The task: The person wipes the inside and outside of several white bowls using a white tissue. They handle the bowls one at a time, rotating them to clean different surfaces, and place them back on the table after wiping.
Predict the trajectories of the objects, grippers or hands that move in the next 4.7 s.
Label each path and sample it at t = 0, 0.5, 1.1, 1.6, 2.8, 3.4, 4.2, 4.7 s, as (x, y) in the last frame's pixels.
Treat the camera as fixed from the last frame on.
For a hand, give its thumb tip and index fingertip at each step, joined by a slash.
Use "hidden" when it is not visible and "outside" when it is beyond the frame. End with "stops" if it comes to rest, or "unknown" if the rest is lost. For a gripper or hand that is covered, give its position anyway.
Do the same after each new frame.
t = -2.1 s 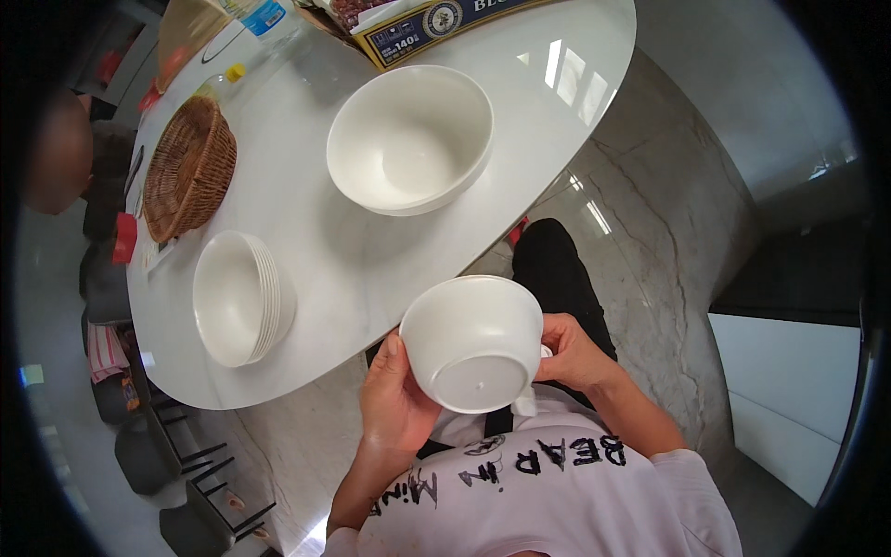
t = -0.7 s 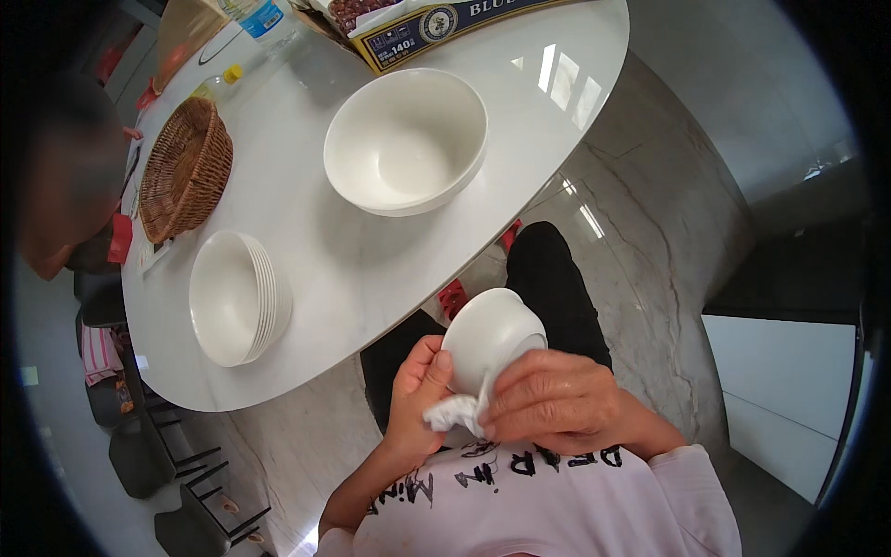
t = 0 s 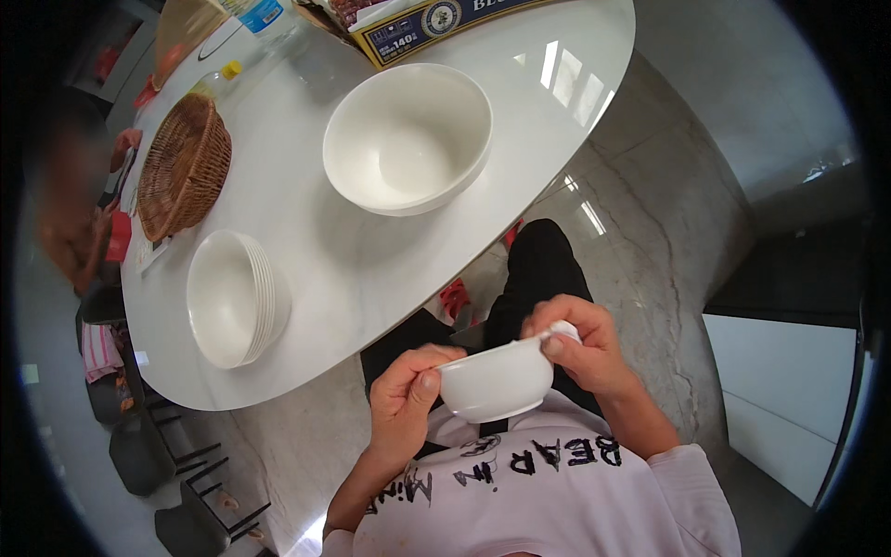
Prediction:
white bowl: (494, 380) (486, 359) (498, 354) (499, 353) (481, 395) (484, 382) (473, 372) (473, 369)
white tissue: (561, 333) (498, 430) (470, 372) (465, 370) (491, 346) (515, 311) (477, 389) (472, 374)
left hand: (435, 377)/(454, 349) (415, 383)/(464, 337) (436, 369)/(474, 338) (455, 385)/(471, 321) (478, 440)/(473, 319) (442, 410)/(469, 316) (402, 375)/(468, 332) (423, 390)/(468, 321)
right hand: (540, 346)/(526, 331) (505, 442)/(493, 414) (505, 413)/(483, 395) (484, 400)/(477, 384) (512, 348)/(514, 330) (512, 331)/(526, 316) (514, 384)/(492, 357) (497, 387)/(495, 369)

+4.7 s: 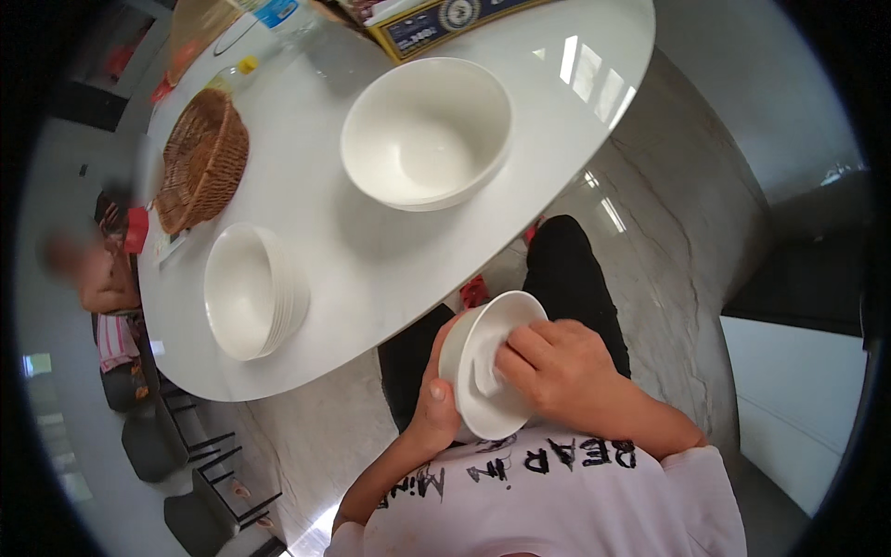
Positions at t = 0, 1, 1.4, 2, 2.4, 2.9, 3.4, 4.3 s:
white bowl: (490, 365) (443, 362) (488, 362) (219, 315) (236, 288) stops
white tissue: (489, 369) (531, 401) (586, 411) (585, 352) (555, 361) (517, 380) (283, 381) (331, 334)
right hand: (513, 383)/(512, 365) (515, 398)/(490, 382) (554, 410)/(542, 390) (549, 345)/(551, 331) (524, 362)/(523, 345) (512, 386)/(503, 357) (491, 393)/(465, 377) (499, 384)/(484, 378)

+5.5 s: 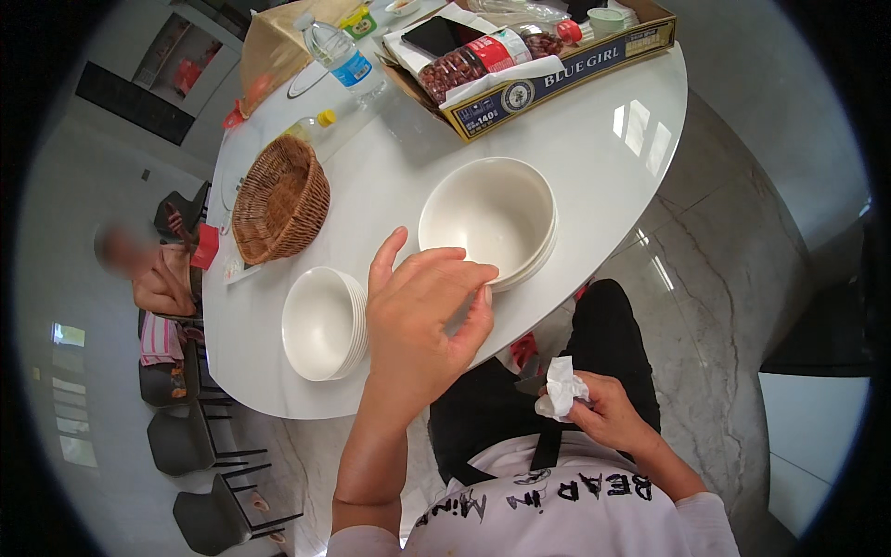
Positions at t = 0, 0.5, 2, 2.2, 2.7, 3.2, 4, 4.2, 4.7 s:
white bowl: (487, 221) (553, 441) hidden (558, 408) (547, 394) (564, 403) (550, 383) (550, 385) (551, 378)
white tissue: (564, 387) (600, 347) (544, 420) (598, 371) (602, 365) (598, 369) (556, 397) (567, 379) (585, 374)
left hand: (479, 289)/(490, 276) (477, 479)/(482, 479) (532, 421)/(538, 414) (521, 428)/(530, 420) (495, 399)/(514, 388) (515, 396)/(536, 391) (512, 379)/(531, 370) stops
right hand: (562, 404)/(548, 396) (597, 367)/(586, 352) (552, 404)/(537, 395) (584, 366)/(568, 360) (587, 353)/(565, 348) (589, 354)/(568, 359) (570, 417)/(564, 403) (579, 390)/(573, 374) (595, 382)/(593, 370)

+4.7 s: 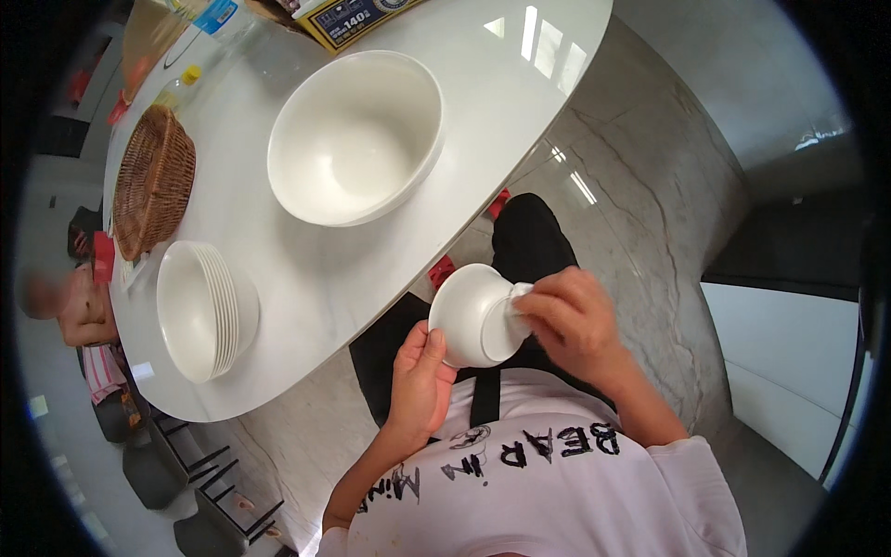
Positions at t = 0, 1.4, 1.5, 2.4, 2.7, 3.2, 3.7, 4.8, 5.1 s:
white bowl: (477, 316) (492, 331) (497, 335) (482, 351) (487, 343) (481, 340) (486, 356) (453, 334) (466, 340)
white tissue: (518, 308) (541, 282) (557, 284) (520, 280) (460, 370) (487, 348) (504, 307) (520, 329) (453, 371)
left hand: (435, 328)/(451, 318) (435, 345)/(459, 342) (436, 341)/(463, 339) (442, 350)/(466, 311) (440, 348)/(466, 314) (439, 344)/(461, 303) (485, 397)/(459, 301) (399, 359)/(430, 298) (402, 341)/(454, 312)
right hand: (531, 314)/(528, 302) (536, 275)/(532, 268) (551, 277)/(546, 266) (494, 340)/(481, 324) (478, 383)/(467, 368) (494, 336)/(484, 319) (513, 306)/(510, 283) (531, 331)/(524, 309) (487, 380)/(467, 359)

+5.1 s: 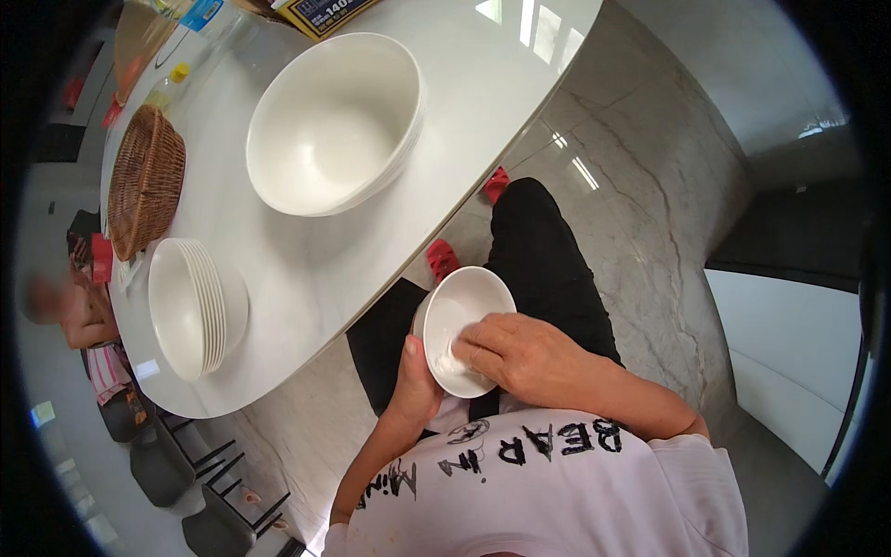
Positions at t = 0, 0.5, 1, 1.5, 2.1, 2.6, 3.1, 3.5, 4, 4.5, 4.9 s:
white bowl: (465, 330) (469, 331) (490, 355) (480, 361) (456, 326) (475, 340) (461, 319) (464, 310) (520, 361) (139, 356) (177, 306)
white tissue: (452, 362) (459, 371) (466, 306) (511, 315) (519, 372) (456, 382) (516, 386) (484, 367) (556, 285) (489, 317) (492, 314)
left hand: (398, 333)/(452, 301) (408, 330)/(454, 302) (441, 339)/(476, 303) (425, 370)/(473, 286) (424, 369)/(424, 277) (409, 341)/(461, 296) (440, 336)/(435, 279) (443, 320)/(433, 283) (496, 373)/(496, 358) (168, 416)/(164, 409) (197, 403)/(169, 370)
right hand: (487, 371)/(466, 350) (476, 377)/(463, 361) (498, 321)/(480, 307) (508, 319)/(509, 301) (509, 370)/(508, 356) (473, 374)/(457, 356) (512, 387)/(496, 369) (483, 370)/(479, 344) (553, 284)/(547, 287) (496, 315)/(496, 306) (495, 316)/(495, 307)

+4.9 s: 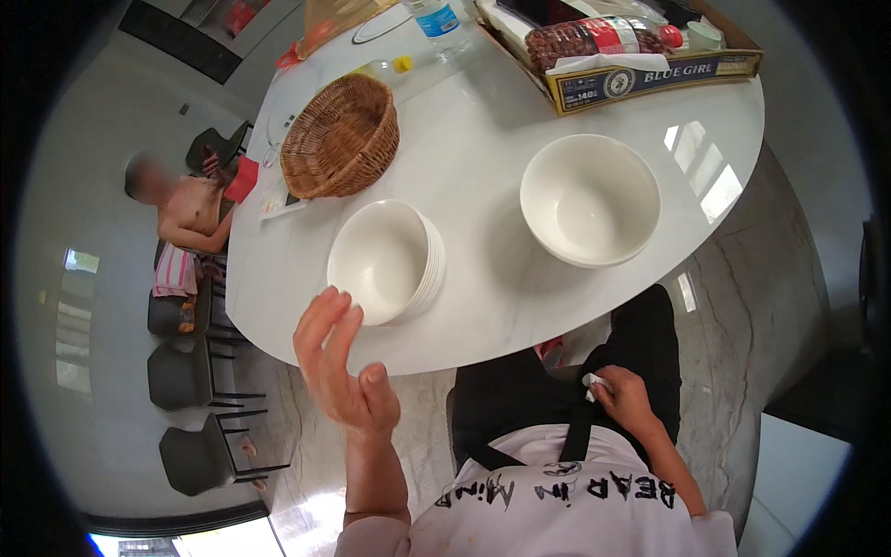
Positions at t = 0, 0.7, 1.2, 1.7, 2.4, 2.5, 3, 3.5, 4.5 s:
white bowl: (590, 199) (584, 198) (587, 197) (604, 426) (595, 368) (604, 354) (609, 387) (596, 388) (578, 362)
white tissue: (593, 386) (593, 385) (591, 384) (648, 343) (605, 338) (573, 369) (647, 369) (640, 380) (613, 370)
left hand: (391, 349)/(370, 310) (578, 264)/(585, 254) (561, 247)/(560, 235) (554, 416)/(558, 418) (573, 381)/(583, 379) (571, 380)/(579, 377) (573, 402)/(580, 396) (547, 371)/(566, 374) (544, 348)/(564, 341)
right hand: (595, 388)/(598, 380) (592, 385)/(596, 381) (592, 384)/(596, 381) (651, 340)/(641, 333) (609, 360)/(611, 325) (589, 376)/(587, 343) (635, 348)/(627, 365) (629, 352)/(620, 370) (615, 376)/(624, 355)

